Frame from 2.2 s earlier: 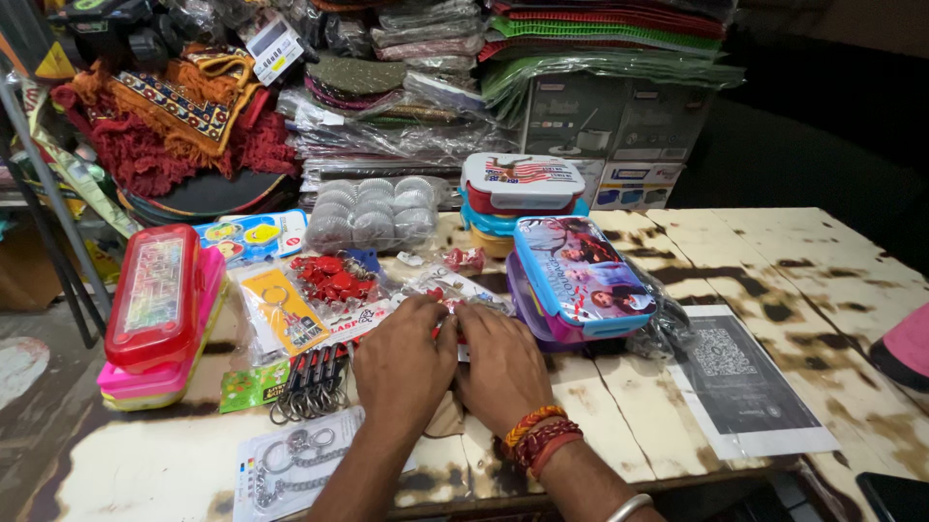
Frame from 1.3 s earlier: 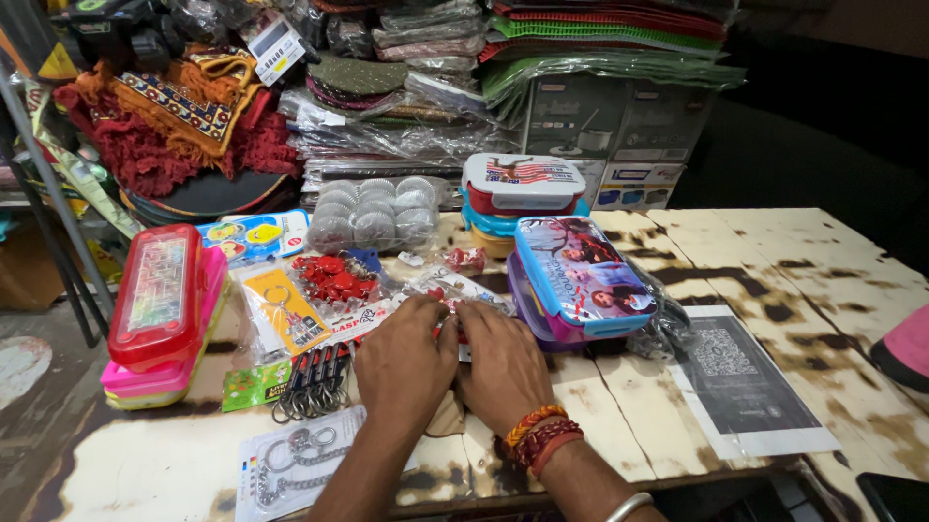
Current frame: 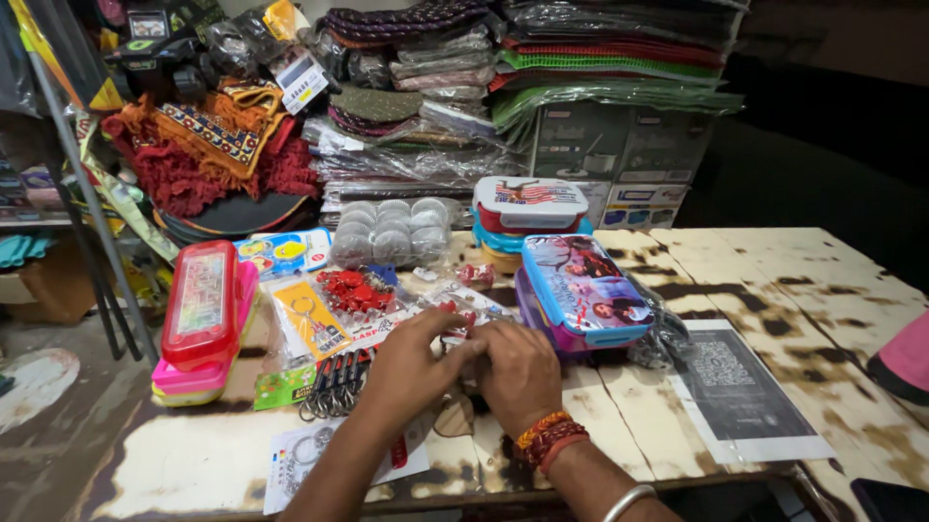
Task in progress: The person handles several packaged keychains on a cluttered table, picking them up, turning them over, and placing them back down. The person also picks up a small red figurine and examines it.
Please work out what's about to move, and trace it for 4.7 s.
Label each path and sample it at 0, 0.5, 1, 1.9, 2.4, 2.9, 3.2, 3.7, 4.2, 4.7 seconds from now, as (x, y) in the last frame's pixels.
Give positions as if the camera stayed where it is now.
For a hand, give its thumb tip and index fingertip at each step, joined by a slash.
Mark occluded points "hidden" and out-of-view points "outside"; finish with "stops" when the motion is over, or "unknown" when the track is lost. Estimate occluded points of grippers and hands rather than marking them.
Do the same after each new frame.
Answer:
red and white KEY CHAINS card with metal clips: (462, 345) (455, 341) (458, 336) (468, 329) (470, 328) (466, 303) (454, 290) (454, 328) stops
left hand: (479, 346)/(466, 325) (440, 344)/(455, 329) (431, 339)/(447, 321) (430, 315)/(437, 314) (432, 311)/(439, 309) (495, 326)/(475, 304) (448, 303)/(461, 297) (417, 308)/(435, 304) (411, 322)/(432, 319) (429, 336)/(407, 307)
right hand: (481, 348)/(473, 334) (475, 349)/(465, 331) (477, 344)/(474, 327) (504, 305)/(504, 281) (506, 317)/(496, 315) (476, 322)/(474, 302) (459, 341)/(455, 304) (507, 318)/(522, 284) (502, 354)/(486, 346) (504, 341)/(493, 338)

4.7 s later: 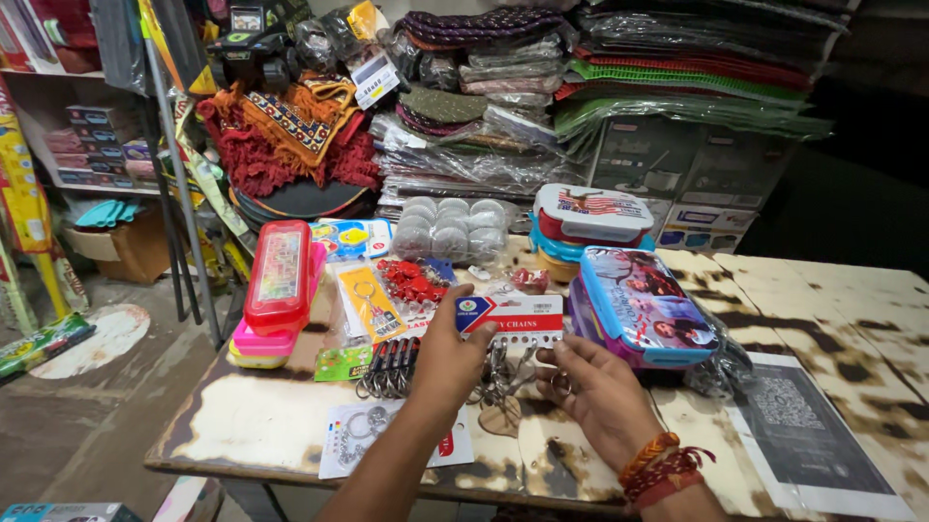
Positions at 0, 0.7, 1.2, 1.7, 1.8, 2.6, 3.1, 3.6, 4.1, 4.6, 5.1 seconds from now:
red and white KEY CHAINS card with metal clips: (509, 331) (521, 350) (524, 351) (528, 358) (529, 360) (524, 360) (515, 346) (515, 345) (501, 350) (524, 363) (523, 357)
left hand: (491, 333)/(470, 302) (498, 331)/(502, 327) (499, 332)/(503, 324) (501, 340)/(508, 329) (505, 342)/(511, 328) (501, 340)/(509, 338) (487, 329)/(503, 327) (480, 328)/(496, 318) (485, 325)/(497, 325) (497, 343)/(507, 334) (498, 339)/(494, 309)
right hand: (564, 347)/(551, 343) (568, 348)/(562, 336) (565, 338)/(559, 332) (565, 340)/(560, 331) (565, 340)/(559, 330) (551, 350)/(588, 317) (467, 394)/(508, 319) (469, 398)/(494, 330) (515, 360)/(525, 319) (570, 342)/(556, 336) (563, 344)/(547, 334)

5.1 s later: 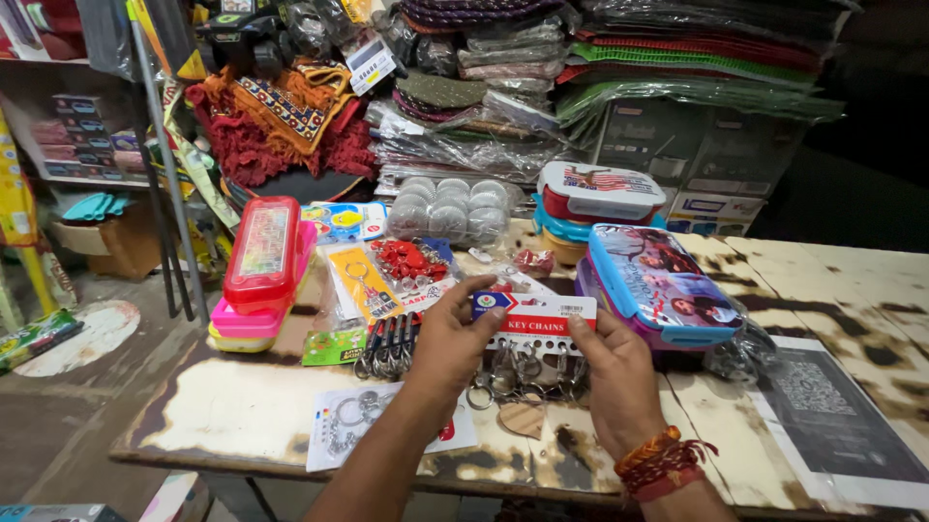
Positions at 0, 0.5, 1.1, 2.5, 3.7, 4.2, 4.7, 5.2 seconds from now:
red and white KEY CHAINS card with metal clips: (531, 332) (561, 313) (502, 295) (516, 319) (538, 304) (533, 299) (530, 293) (536, 291)
white packet with silver chain keychain: (380, 425) (380, 425) (380, 425) (380, 425) (363, 432) (366, 421) stops
left hand: (503, 312)/(498, 281) (553, 327)/(524, 301) (468, 290)/(489, 292) (483, 307)/(496, 298) (540, 315)/(521, 253) (547, 302)/(527, 260) (547, 295)/(524, 248) (548, 295)/(528, 252)
right hand: (576, 316)/(558, 306) (592, 311)/(583, 302) (519, 329)/(523, 293) (577, 351)/(566, 330) (569, 342)/(555, 323) (562, 333)/(552, 325) (556, 333)/(554, 323) (565, 319)/(552, 319)

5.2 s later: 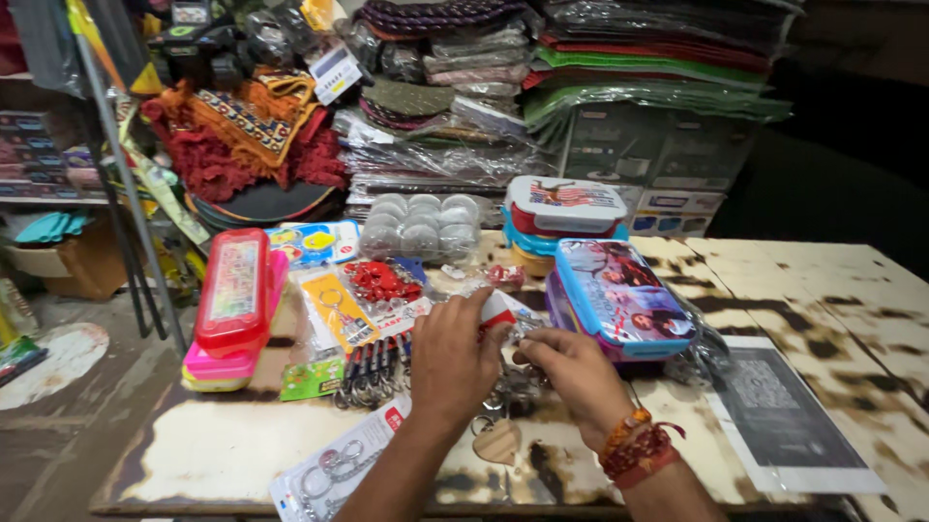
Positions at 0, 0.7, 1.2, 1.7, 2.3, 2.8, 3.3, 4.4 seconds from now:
red and white KEY CHAINS card with metal clips: (496, 322) (495, 323) (493, 328) (490, 321) (490, 323) (489, 317) (489, 320) (478, 317)
left hand: (506, 328)/(487, 288) (504, 325)/(486, 298) (513, 332)/(487, 307) (512, 327)/(488, 303) (506, 328)/(490, 300) (503, 320)/(484, 298) (504, 319)/(487, 298) (499, 369)/(498, 340)

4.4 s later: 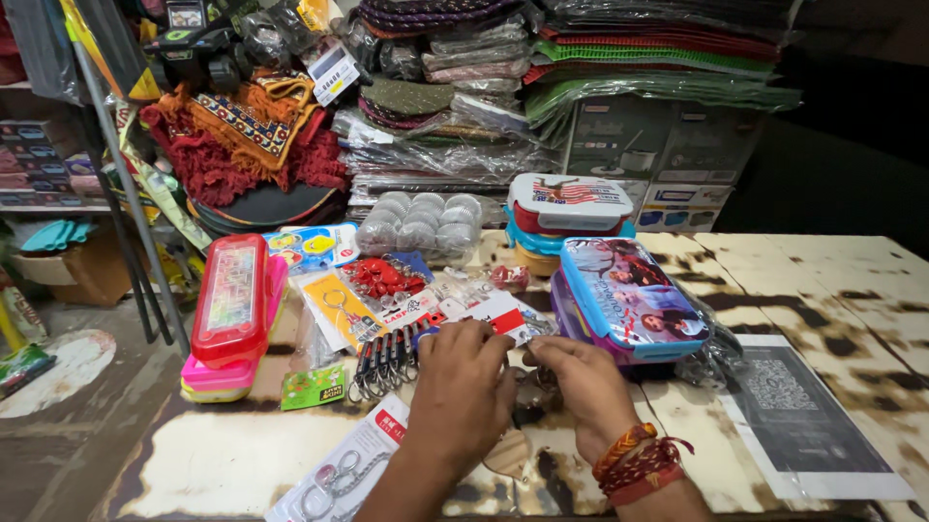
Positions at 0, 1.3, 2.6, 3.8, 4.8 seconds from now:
red and white KEY CHAINS card with metal clips: (486, 322) (468, 334) (472, 328) (485, 338) (457, 332)
single metal clip keychain: hidden hidden hidden (524, 372) (522, 353)
left hand: (510, 378)/(509, 347) (506, 354)/(501, 343) (507, 363)/(503, 343) (495, 364)/(489, 297) (507, 316)/(504, 315)

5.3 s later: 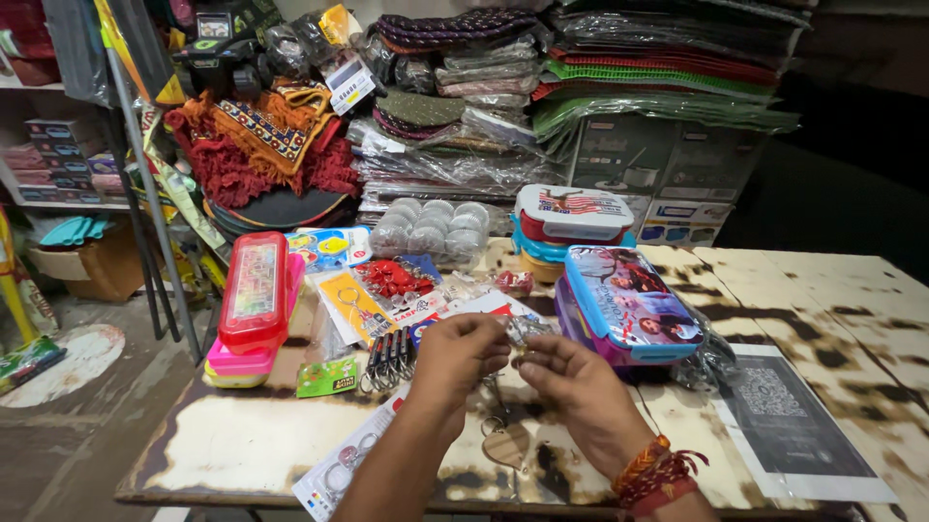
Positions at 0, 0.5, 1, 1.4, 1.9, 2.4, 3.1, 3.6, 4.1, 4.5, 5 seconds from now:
single metal clip keychain: (518, 344) (491, 342) (479, 339) (479, 348) (481, 352) (484, 347) (516, 342) (526, 338) (525, 348) (531, 352) (523, 348)
left hand: (499, 321)/(504, 326) (479, 329)/(483, 331) (472, 332)/(472, 318) (469, 340)/(477, 328) (473, 345)/(481, 337) (472, 343)/(473, 316) (507, 339)/(517, 325) (501, 330)/(521, 329) (524, 369)/(539, 374) (525, 379)/(535, 394) (516, 367)/(514, 357)
right hand: (530, 367)/(525, 347) (557, 363)/(546, 362) (563, 357)/(554, 353) (555, 356)/(550, 344) (561, 359)/(550, 350) (551, 369)/(544, 358) (548, 353)/(528, 342) (532, 354)/(519, 355) (534, 351)/(526, 346) (549, 344)/(533, 349) (534, 353)/(522, 343)

